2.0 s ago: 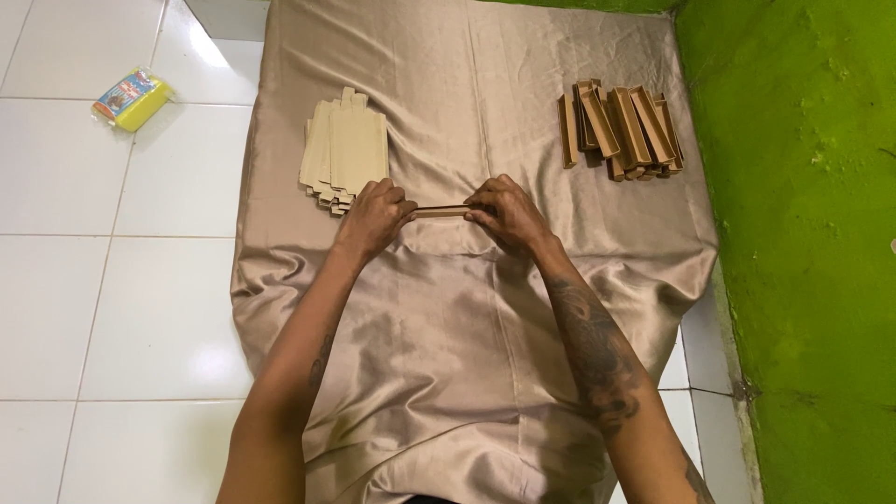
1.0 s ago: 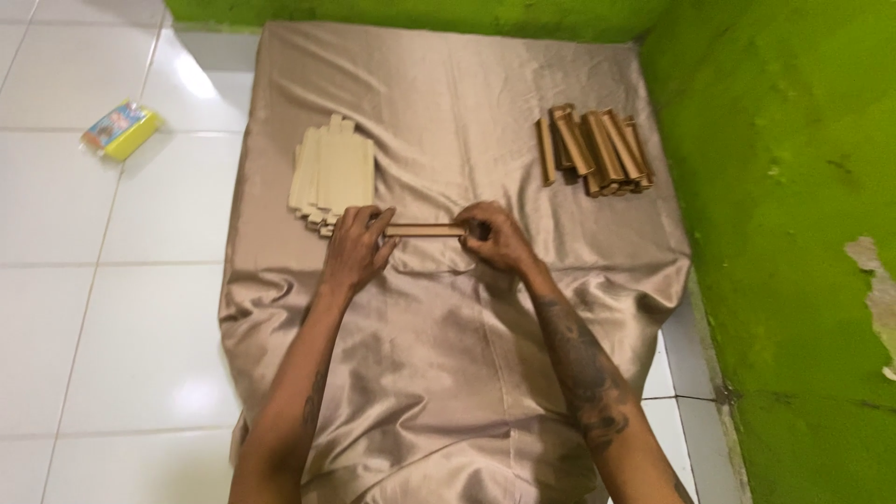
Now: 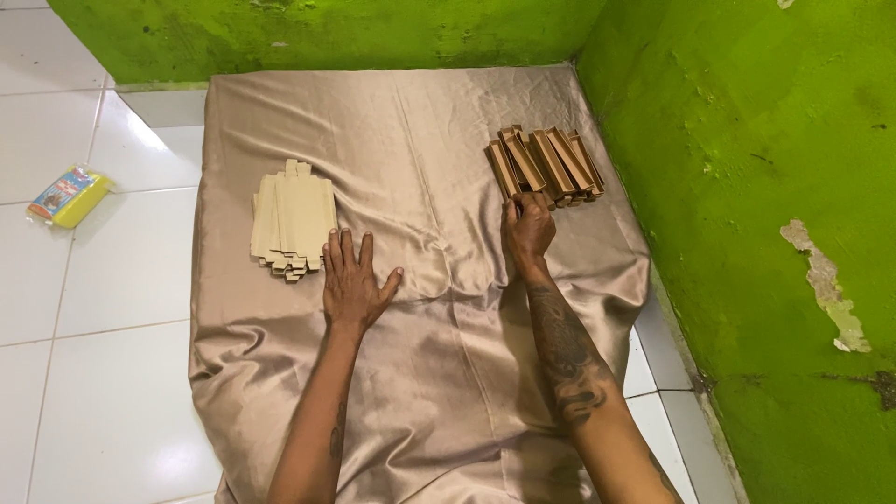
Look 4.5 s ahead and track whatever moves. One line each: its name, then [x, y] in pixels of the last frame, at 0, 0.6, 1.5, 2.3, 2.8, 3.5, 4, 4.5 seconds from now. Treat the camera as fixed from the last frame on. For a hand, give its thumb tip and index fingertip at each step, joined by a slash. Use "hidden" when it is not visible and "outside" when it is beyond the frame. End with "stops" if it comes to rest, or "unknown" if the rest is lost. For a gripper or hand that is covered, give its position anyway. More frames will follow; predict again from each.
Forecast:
beige cardboard box blank: [307, 213] [307, 213] [307, 213] [304, 222] [397, 228] [403, 243] [404, 247] [411, 250]
left hand: [403, 273]/[368, 238] [403, 271]/[367, 239] [400, 275]/[370, 233] [375, 273]/[361, 241] [400, 277]/[373, 263] [395, 278]/[378, 254] [382, 264]/[373, 249] [385, 266]/[368, 242]
right hand: [509, 203]/[514, 199] [506, 197]/[514, 192] [387, 229]/[393, 219] [333, 229]/[339, 225] [431, 202]/[424, 198] [440, 253]/[433, 248] [422, 276]/[407, 257] [428, 278]/[430, 261]

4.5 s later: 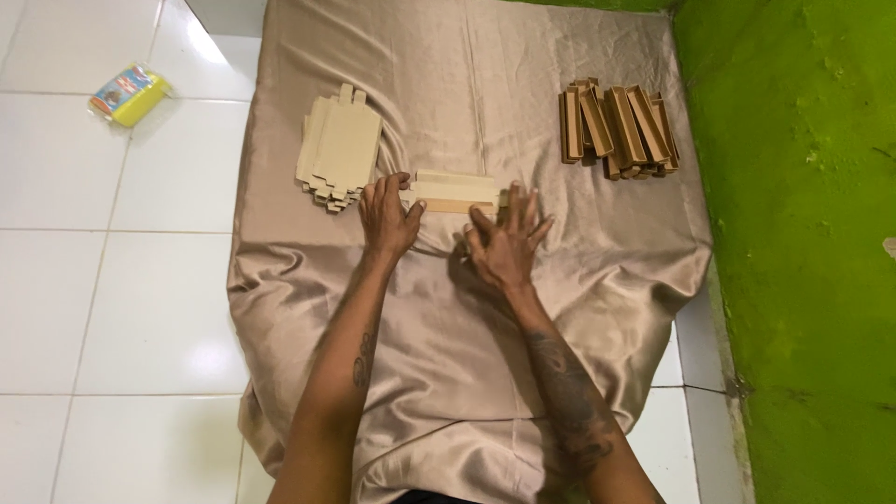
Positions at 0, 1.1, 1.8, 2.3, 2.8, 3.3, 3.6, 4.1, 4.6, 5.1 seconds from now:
beige cardboard box blank: [454, 193] [453, 186] [454, 180] [451, 176] [452, 173] [443, 178] [435, 184] [447, 203] [440, 215] [435, 212]
left hand: [422, 208]/[409, 179] [434, 212]/[438, 198] [431, 219]/[436, 192] [460, 223]/[428, 189] [480, 227]/[458, 191] [484, 225]/[465, 202] [446, 213]/[415, 185] [414, 203]/[441, 183] [424, 241]/[420, 216] [413, 223]/[415, 221]
right hand: [465, 227]/[470, 209] [442, 212]/[443, 206] [450, 221]/[444, 192] [476, 226]/[486, 197] [483, 228]/[488, 198] [484, 182]/[489, 167] [471, 206]/[475, 193] [473, 231]/[473, 206] [466, 230]/[458, 206] [459, 223]/[454, 220]

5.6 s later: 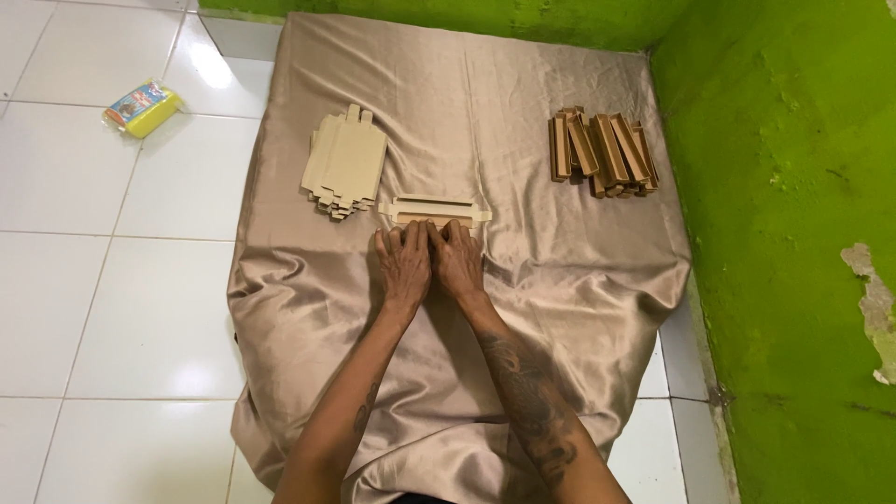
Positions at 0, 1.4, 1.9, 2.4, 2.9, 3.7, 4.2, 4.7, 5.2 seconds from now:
left hand: [421, 247]/[420, 224] [423, 244]/[416, 211] [425, 247]/[420, 221] [423, 241]/[419, 213] [411, 239]/[402, 216] [403, 225]/[402, 213] [401, 229]/[393, 201] [434, 261]/[423, 226] [418, 253]/[421, 224]
right hand: [437, 245]/[429, 225] [453, 225]/[449, 221] [426, 235]/[420, 215] [453, 238]/[458, 214] [458, 237]/[462, 214] [456, 223]/[459, 216] [452, 225]/[469, 206] [458, 228]/[463, 219] [437, 249]/[429, 220]

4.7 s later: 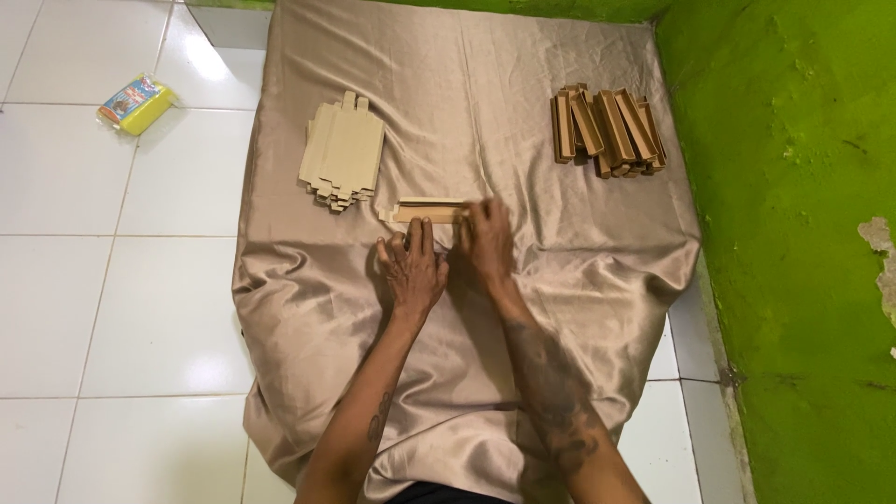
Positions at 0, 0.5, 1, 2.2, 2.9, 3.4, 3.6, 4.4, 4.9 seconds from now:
beige cardboard box blank: [431, 210] [436, 208] [436, 207] [438, 210] [425, 215] [429, 215] [454, 224] [446, 213] [445, 215]
beige cardboard box blank: [356, 147] [356, 147] [356, 147] [356, 147] [356, 147] [391, 144] [404, 144] stops
left hand: [437, 259]/[425, 223] [421, 251]/[423, 221] [440, 262]/[409, 219] [454, 262]/[408, 224] [453, 231]/[409, 223] [432, 247]/[417, 226] [428, 239]/[432, 215] [416, 220]/[422, 210] [470, 260]/[447, 229]
right hand: [462, 223]/[467, 214] [440, 246]/[431, 217] [460, 247]/[450, 220] [470, 223]/[479, 204] [464, 251]/[467, 230] [465, 249]/[470, 243] [481, 235]/[476, 195] [470, 215]/[471, 208] [468, 218]/[482, 208]

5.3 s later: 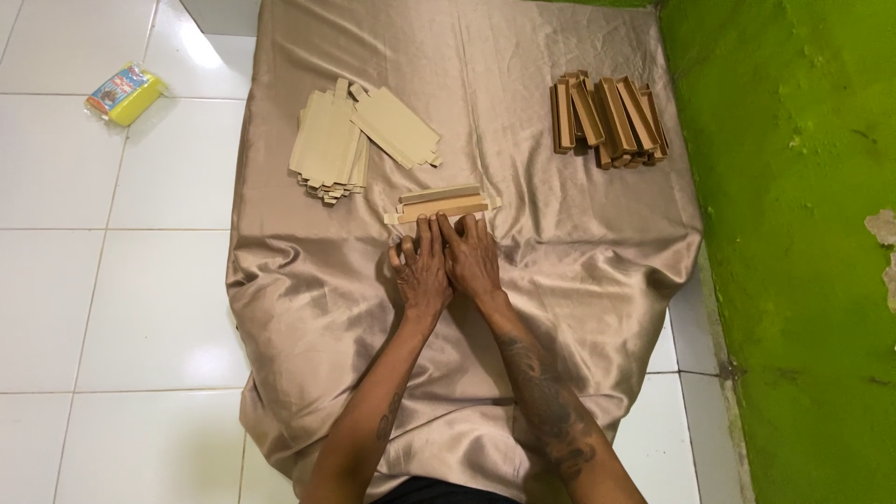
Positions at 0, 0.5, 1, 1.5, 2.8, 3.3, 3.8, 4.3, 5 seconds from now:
beige cardboard box blank: [441, 204] [439, 201] [440, 202] [446, 211] [433, 200] [442, 223] stops
left hand: [443, 253]/[432, 219] [450, 262]/[423, 218] [452, 258]/[404, 221] [446, 240]/[431, 206] [452, 243]/[448, 215] [424, 219]/[428, 193] [426, 226]/[426, 180] [427, 219]/[428, 191] [427, 218]/[428, 186]
right hand: [450, 247]/[439, 216] [470, 237]/[461, 213] [482, 238]/[479, 211] [468, 219]/[462, 196] [464, 201]/[462, 177] [458, 210]/[449, 174] [456, 214]/[452, 188] [458, 211]/[446, 182] [453, 211]/[440, 184]

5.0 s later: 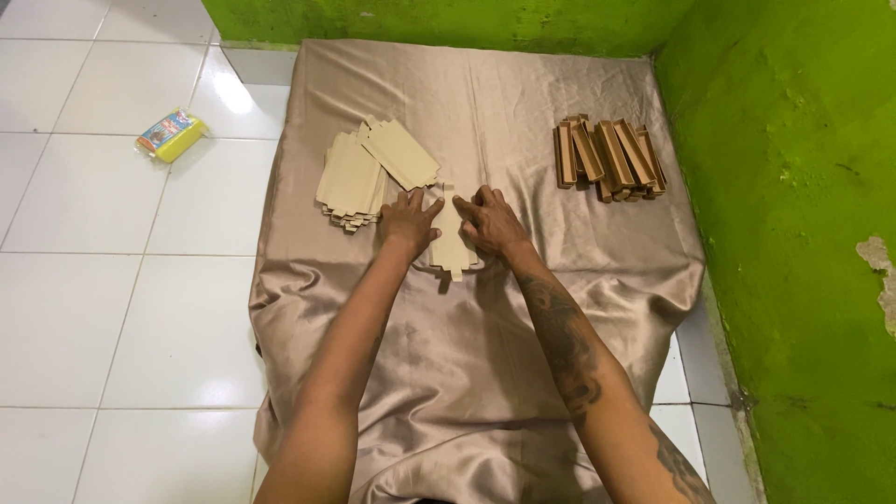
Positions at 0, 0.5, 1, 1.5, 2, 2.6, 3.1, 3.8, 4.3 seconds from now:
beige cardboard box blank: [451, 234] [449, 233] [446, 232] [444, 232] [447, 211] stops
left hand: [440, 233]/[441, 204] [438, 231]/[436, 204] [435, 232]/[433, 218] [432, 280]/[438, 242] [437, 254]/[437, 220] [438, 252]/[438, 220] [440, 242]/[440, 221] stops
right hand: [464, 226]/[452, 202] [459, 224]/[452, 205] [456, 224]/[454, 214] [460, 279]/[453, 244] [461, 256]/[455, 225] [461, 253]/[456, 224] [462, 238]/[457, 225] stops

